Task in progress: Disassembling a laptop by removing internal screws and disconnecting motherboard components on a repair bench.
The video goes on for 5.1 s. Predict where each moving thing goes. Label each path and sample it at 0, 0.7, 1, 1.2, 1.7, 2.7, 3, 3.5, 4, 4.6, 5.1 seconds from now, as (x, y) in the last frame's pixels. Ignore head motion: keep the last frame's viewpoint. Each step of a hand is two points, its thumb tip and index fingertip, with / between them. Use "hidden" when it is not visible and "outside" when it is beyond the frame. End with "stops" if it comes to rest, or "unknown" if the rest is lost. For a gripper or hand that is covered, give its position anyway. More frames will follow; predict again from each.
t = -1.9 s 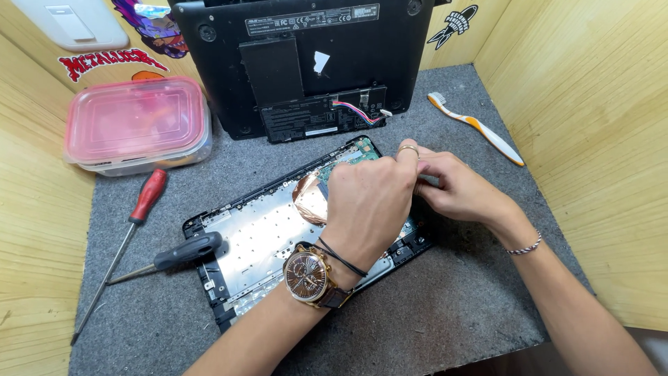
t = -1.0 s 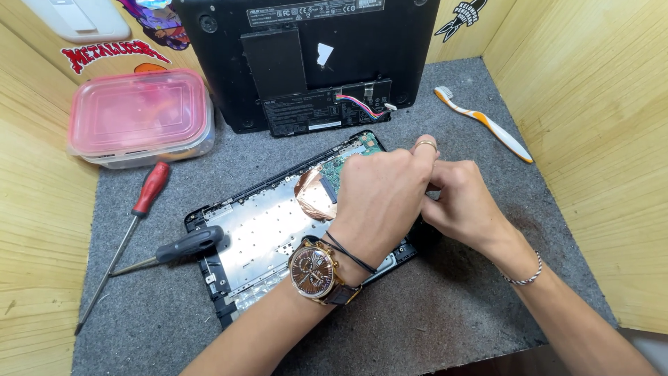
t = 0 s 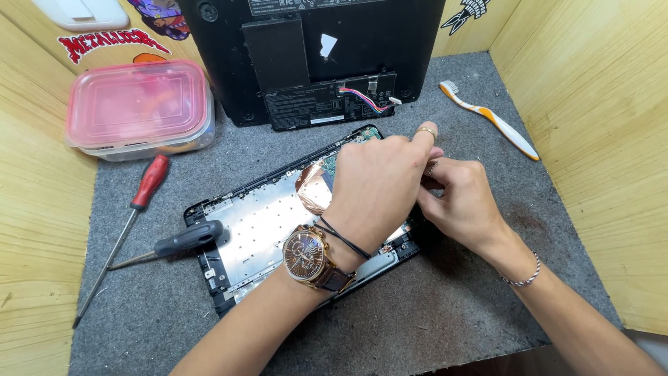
black tweezers: hidden hidden hidden hidden (427, 147) (414, 168) (414, 168) (416, 172) (397, 165) (401, 168) (428, 185)
left hand: (424, 155)/(423, 137) (427, 156)/(419, 137) (430, 154)/(416, 137) (435, 159)/(420, 140) (436, 153)/(417, 133) (420, 151)/(416, 145) (418, 150)/(409, 149) (429, 159)/(417, 160) (410, 150)/(402, 156) (411, 153)/(411, 157) (429, 179)/(430, 173)
right hand: (411, 176)/(432, 195) (410, 186)/(432, 200) (414, 186)/(427, 200) (424, 186)/(430, 198) (429, 183)/(428, 195) (414, 186)/(415, 192) (405, 183)/(405, 192) (404, 185)/(399, 190) (408, 183)/(394, 175) (397, 191)/(398, 180) (408, 197)/(432, 194)

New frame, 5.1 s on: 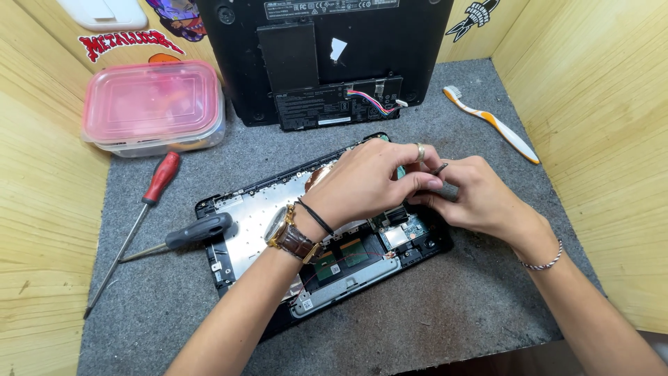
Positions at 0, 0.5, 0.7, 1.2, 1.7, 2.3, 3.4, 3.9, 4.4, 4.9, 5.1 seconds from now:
black tweezers: (434, 187) (434, 173) (432, 173) (432, 171) (426, 170) (429, 170) (431, 166) (446, 180) (444, 169) (438, 171) (434, 166)
left hand: (436, 180)/(436, 175) (405, 149)/(404, 148) (402, 152)/(402, 153) (398, 156)/(400, 159) (400, 162)/(403, 165) stops
right hand: (414, 199)/(437, 196) (414, 199)/(419, 182) (412, 195)/(422, 183) (411, 197)/(416, 186) (409, 196)/(416, 183) (408, 190)/(419, 190) (413, 191)/(415, 181) (418, 195)/(425, 185) (414, 187)/(427, 180) (409, 188)/(421, 188) (408, 183)/(420, 185)

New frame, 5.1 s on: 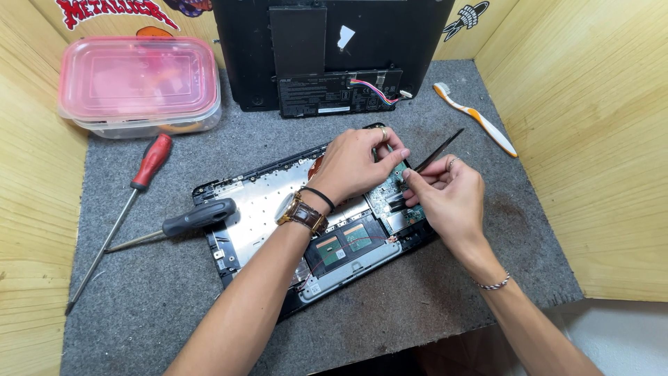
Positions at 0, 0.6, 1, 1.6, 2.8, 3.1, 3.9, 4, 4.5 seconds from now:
black tweezers: (432, 157) (437, 159) (431, 172) (435, 155) (448, 158) (448, 154) stops
left hand: (401, 153)/(401, 157) (424, 152)/(434, 140) (398, 136)/(406, 135) (450, 151)/(463, 134) (459, 161)/(452, 157) (460, 156)/(447, 151) stops
right hand: (407, 172)/(419, 175) (408, 177)/(412, 179) (406, 182)/(405, 182) (402, 184)/(414, 178) (424, 185)/(437, 192) (425, 181)/(441, 188) (431, 187)/(446, 191) (429, 186)/(448, 192) (429, 193)/(441, 199)

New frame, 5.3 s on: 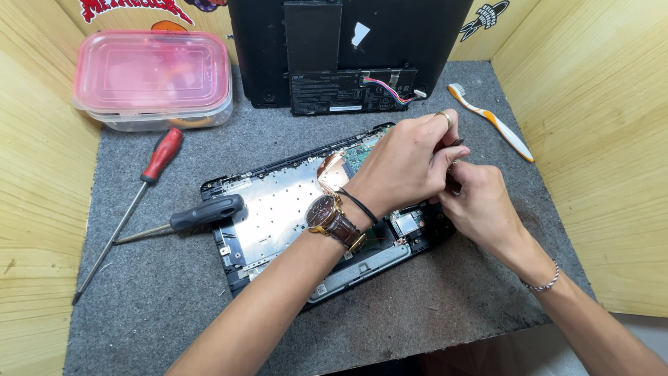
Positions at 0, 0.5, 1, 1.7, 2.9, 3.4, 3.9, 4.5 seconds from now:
black tweezers: (454, 146) (456, 147) (446, 138) (442, 139) (456, 152) (463, 125) (492, 113) (492, 113)
dark gray-handled screwdriver: (181, 220) (181, 220) (181, 220) (181, 220) (181, 220) (181, 220) (184, 231) (478, 126)
left hand: (462, 148)/(447, 148) (464, 151)/(448, 149) (457, 143)/(442, 140) (450, 144)/(436, 143) (463, 159)/(446, 155) (409, 44)/(394, 30) (354, 38)/(341, 24) (415, 143)/(419, 130)
right hand: (436, 190)/(451, 197) (442, 187)/(450, 198) (432, 181)/(434, 196) (428, 180)/(434, 191) (440, 189)/(449, 201) (457, 149)/(480, 155) (212, 235)/(215, 208) (504, 93)/(481, 89)

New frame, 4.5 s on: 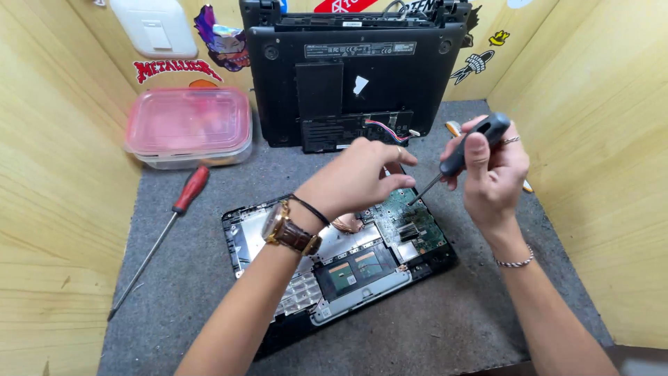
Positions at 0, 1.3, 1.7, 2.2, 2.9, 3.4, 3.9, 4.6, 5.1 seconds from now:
dark gray-handled screwdriver: (454, 164) (448, 177) (442, 199) (446, 196) (437, 204) (443, 187) (432, 189) (445, 172) (476, 171)
left hand: (408, 177)/(412, 166) (423, 205)/(421, 211) (425, 211)/(421, 220) (420, 205)/(418, 212) (402, 219)/(407, 227) (436, 216)/(418, 211) (413, 204)/(409, 211) (419, 205)/(418, 204) (435, 222)/(420, 181)
right hand: (479, 135)/(464, 131) (435, 182)/(445, 159) (433, 184)/(449, 187) (460, 195)/(449, 204) (455, 216)/(431, 230) (439, 178)/(460, 185) (429, 188)/(428, 197) (453, 182)/(431, 197) (514, 193)/(485, 211)

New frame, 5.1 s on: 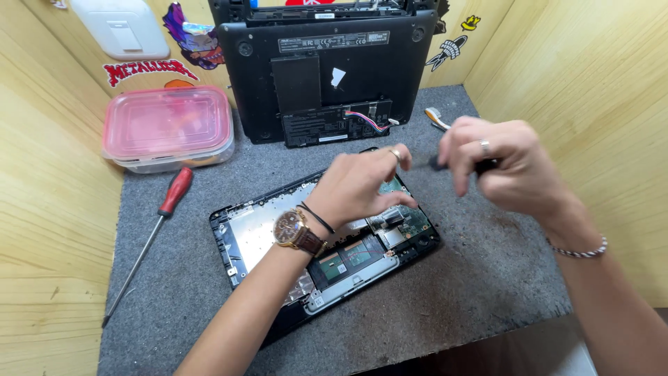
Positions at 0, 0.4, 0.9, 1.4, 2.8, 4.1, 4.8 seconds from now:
dark gray-handled screwdriver: (445, 163) (454, 132) (454, 132) (454, 132) (454, 132) (454, 132) hidden
long red-handled screwdriver: (152, 238) (152, 238) (274, 191) (463, 118) (445, 148) (444, 155) (433, 159)
left hand: (418, 210)/(401, 171) (231, 10)/(210, 27) outside/(152, 20) (392, 189)/(405, 160) (418, 195)/(420, 196) (404, 196)/(403, 200) (405, 198)/(402, 200)
right hand: (489, 179)/(462, 198) (346, 185)/(318, 195) (176, 218)/(166, 214) (506, 77)/(467, 80) (435, 129)/(434, 146) outside/(395, 28) (411, 111)/(466, 130)

